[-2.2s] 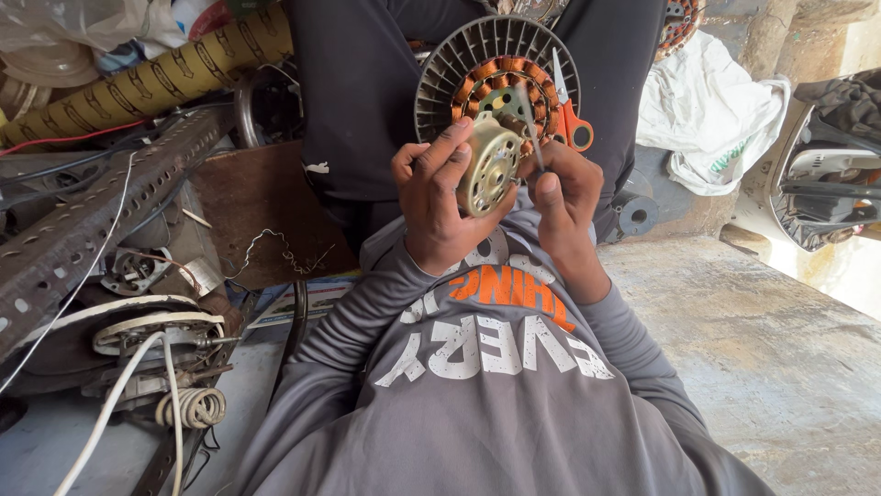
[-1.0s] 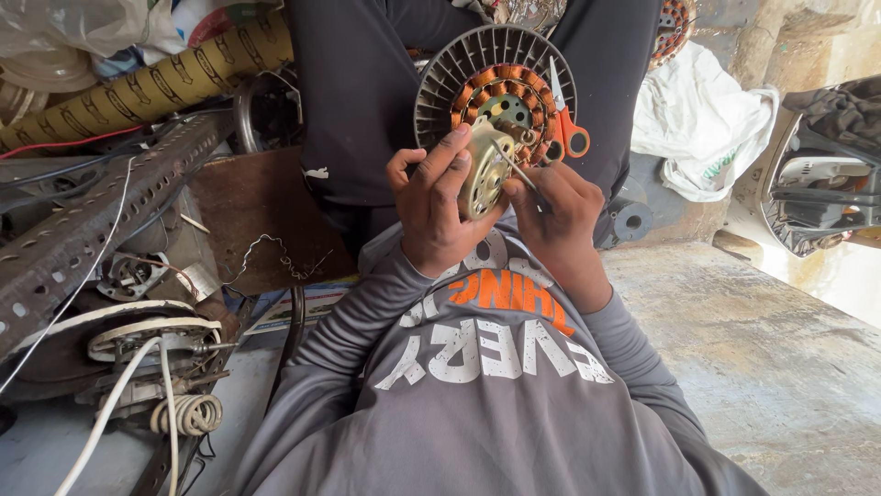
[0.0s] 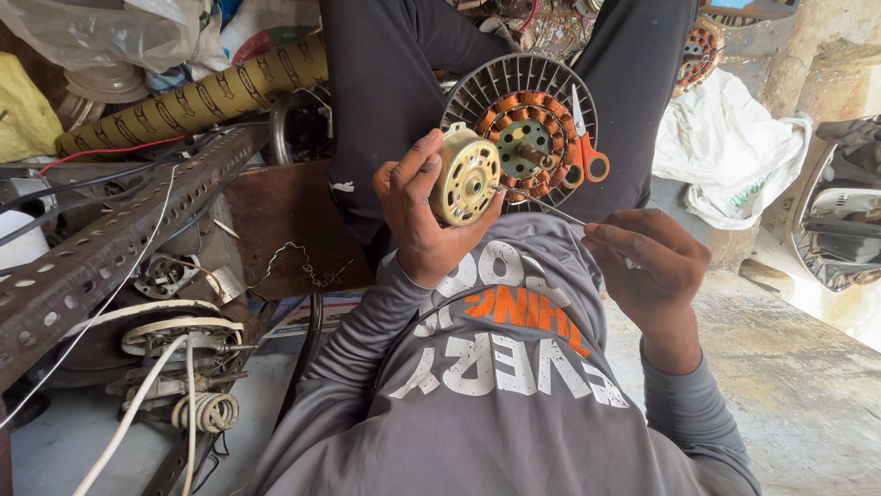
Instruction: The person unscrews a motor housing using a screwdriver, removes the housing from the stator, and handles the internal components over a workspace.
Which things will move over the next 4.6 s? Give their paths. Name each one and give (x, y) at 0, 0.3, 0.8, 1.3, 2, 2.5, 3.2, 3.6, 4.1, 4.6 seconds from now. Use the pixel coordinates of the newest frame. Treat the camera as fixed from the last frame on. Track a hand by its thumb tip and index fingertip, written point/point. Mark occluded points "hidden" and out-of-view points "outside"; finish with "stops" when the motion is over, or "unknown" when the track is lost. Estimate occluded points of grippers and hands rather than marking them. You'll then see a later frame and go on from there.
brass-coloured round motor housing: (467, 179) (469, 181) (470, 180) (473, 182) (466, 183) (473, 188) (492, 194) (493, 191) (500, 193) (502, 193)
blue-handled screwdriver: (584, 225) (583, 224) (598, 222) (592, 218) (587, 217) (587, 212) (590, 224) (600, 222) (604, 222) (612, 221)
left hand: (499, 190)/(439, 157) (499, 191)/(441, 160) (498, 188)/(450, 164) (492, 189)/(456, 165) (489, 193)/(449, 161) (490, 189)/(459, 169) (506, 194)/(482, 182) (511, 196)/(480, 180) (517, 195)/(490, 184) (519, 198)/(494, 183)
right hand: (584, 234)/(594, 226) (582, 237)/(590, 228) (620, 237)/(629, 224) (601, 232)/(616, 215) (596, 234)/(614, 216) (604, 216)/(609, 221) (605, 232)/(597, 248) (623, 236)/(617, 230) (616, 236)/(629, 235) (616, 232)/(640, 228)

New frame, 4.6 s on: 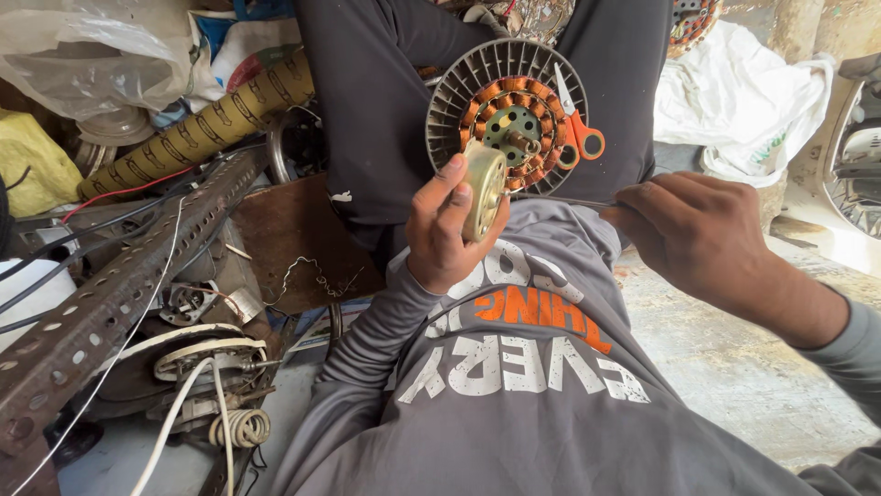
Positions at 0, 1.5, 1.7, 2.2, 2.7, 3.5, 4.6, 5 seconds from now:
blue-handled screwdriver: (599, 205) (603, 217) (604, 215) (601, 218) (601, 217) (601, 219) (579, 237) (582, 235)
left hand: (505, 194)/(470, 183) (508, 192)/(473, 175) (511, 194)/(476, 175) (511, 194)/(477, 174) (514, 194)/(480, 174) (512, 194)/(481, 172) (510, 188)/(474, 163) (510, 186)/(476, 163)
right hand: (605, 216)/(628, 210) (609, 229)/(629, 215) (608, 227)/(628, 210) (599, 231)/(625, 215) (609, 225)/(624, 219) (604, 230)/(621, 217) (588, 247)/(589, 236) (588, 243)/(591, 231)

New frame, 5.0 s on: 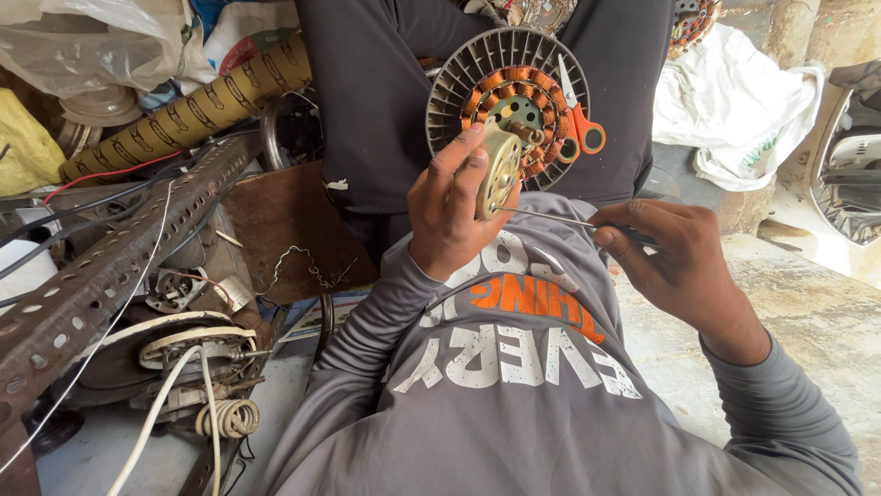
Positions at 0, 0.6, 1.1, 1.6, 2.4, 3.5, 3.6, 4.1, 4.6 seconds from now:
brass-coloured round motor housing: (498, 174) (497, 172) (497, 170) (494, 169) (493, 170) (493, 171) (493, 171) (494, 174) (466, 180)
blue-handled screwdriver: (589, 225) (585, 229) (592, 230) (593, 229) (591, 221) (590, 223) (590, 224) (595, 221) (616, 218)
left hand: (517, 174)/(485, 147) (512, 175)/(485, 151) (514, 177)/(484, 146) (509, 177)/(483, 150) (506, 183)/(485, 146) (505, 183)/(483, 146) (505, 182)/(483, 144) (509, 186)/(486, 145) (512, 213)/(446, 138)
right hand: (595, 233)/(598, 221) (586, 236)/(594, 218) (599, 236)/(605, 225) (598, 233)/(610, 192) (592, 229)/(606, 178) (592, 223)/(597, 179) (584, 224)/(595, 178) (600, 210)/(603, 209) (618, 224)/(627, 210)

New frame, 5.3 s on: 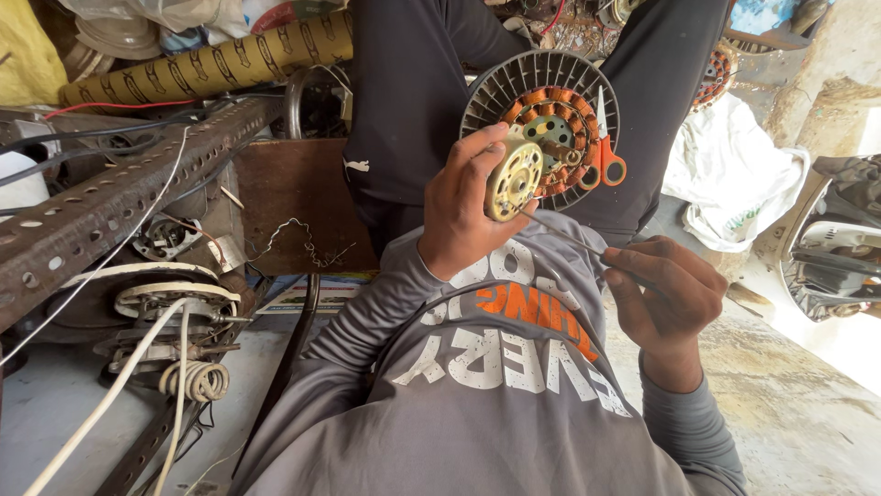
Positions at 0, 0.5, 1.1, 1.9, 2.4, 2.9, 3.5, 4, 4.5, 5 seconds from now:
brass-coloured round motor housing: (513, 179) (514, 176) (513, 188) (518, 189) (520, 191) (519, 193) (516, 202) (507, 202) (492, 177) (507, 148)
blue-handled screwdriver: (600, 255) (608, 246) (609, 242) (618, 247) (611, 241) (612, 253) (599, 248) (588, 251) (613, 213) (672, 173)
left hand: (535, 194)/(503, 144) (527, 192)/(507, 150) (520, 197)/(509, 156) (519, 208)/(519, 162) (525, 205)/(522, 161) (525, 210)/(521, 167) (522, 218)/(514, 174) (513, 214)/(505, 172) (517, 200)/(483, 146) (469, 144)/(527, 130)
right hand: (606, 259)/(617, 253) (614, 257)/(647, 237) (621, 244)/(633, 237) (623, 246)/(631, 239) (607, 243)/(626, 222) (602, 261)/(617, 239) (598, 248)/(614, 247) (583, 259)/(591, 248) (625, 221)/(619, 218) (617, 209)/(627, 164)

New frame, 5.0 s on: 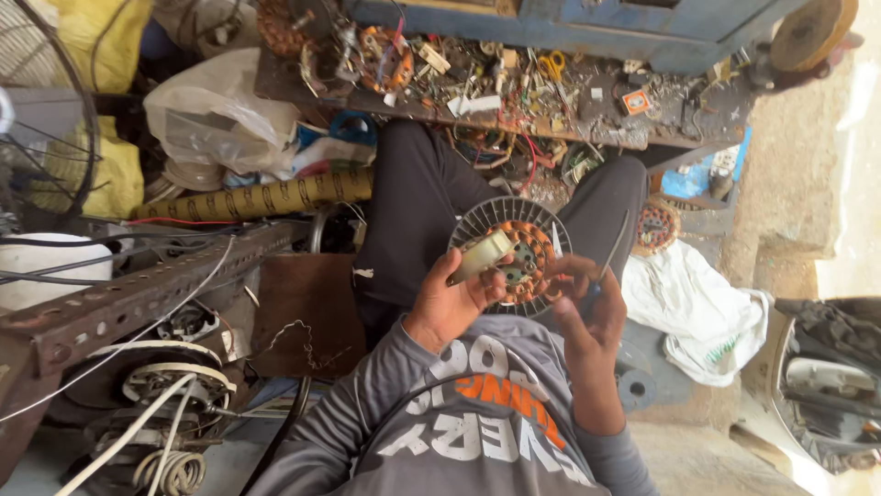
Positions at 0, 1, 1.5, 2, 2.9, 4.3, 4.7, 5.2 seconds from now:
brass-coloured round motor housing: (480, 256) (607, 305) (622, 278) (641, 243) (492, 308) (494, 296) (487, 291) (486, 292)
blue-handled screwdriver: (599, 278) hidden hidden hidden (534, 339) (552, 295) (542, 292) (536, 309)
grey laminated stator core: hidden hidden hidden outside (465, 286) (468, 281) (462, 272) (461, 274)
left hand: (450, 251)/(497, 243) outside outside outside (440, 267)/(495, 259) (449, 274)/(489, 250) (444, 269)/(484, 247) (439, 274)/(484, 249)
right hand: (559, 304)/(569, 271) (640, 299)/(624, 255) (710, 251)/(679, 219) (666, 271)/(673, 200) (477, 346)/(526, 319) (477, 339)/(523, 269) (472, 333)/(523, 293) (464, 336)/(519, 293)

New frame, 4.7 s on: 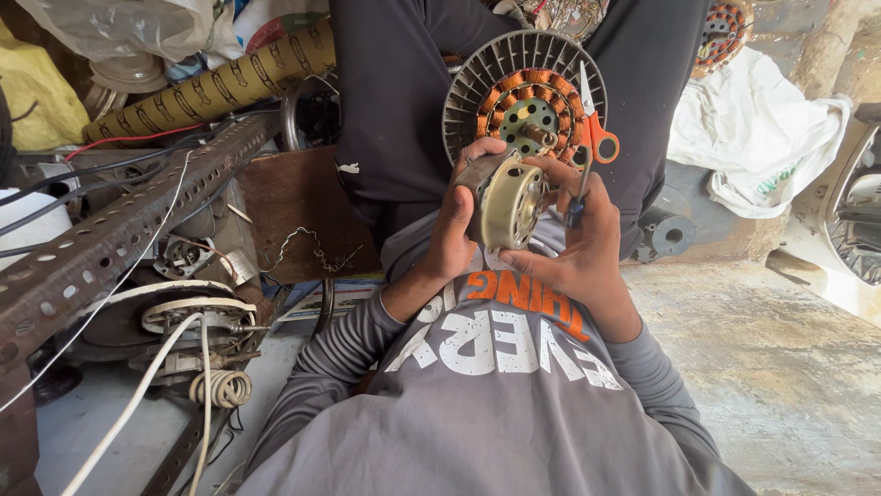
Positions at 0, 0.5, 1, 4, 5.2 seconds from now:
brass-coloured round motor housing: (511, 205) (510, 208) (511, 204) (634, 133) (513, 250)
blue-handled screwdriver: (580, 197) (574, 221) (571, 214) hidden hidden
right hand: (499, 258)/(556, 201) (490, 264)/(551, 205) (492, 257)/(545, 185) (761, 111)/(726, 69) (507, 297)/(573, 244)

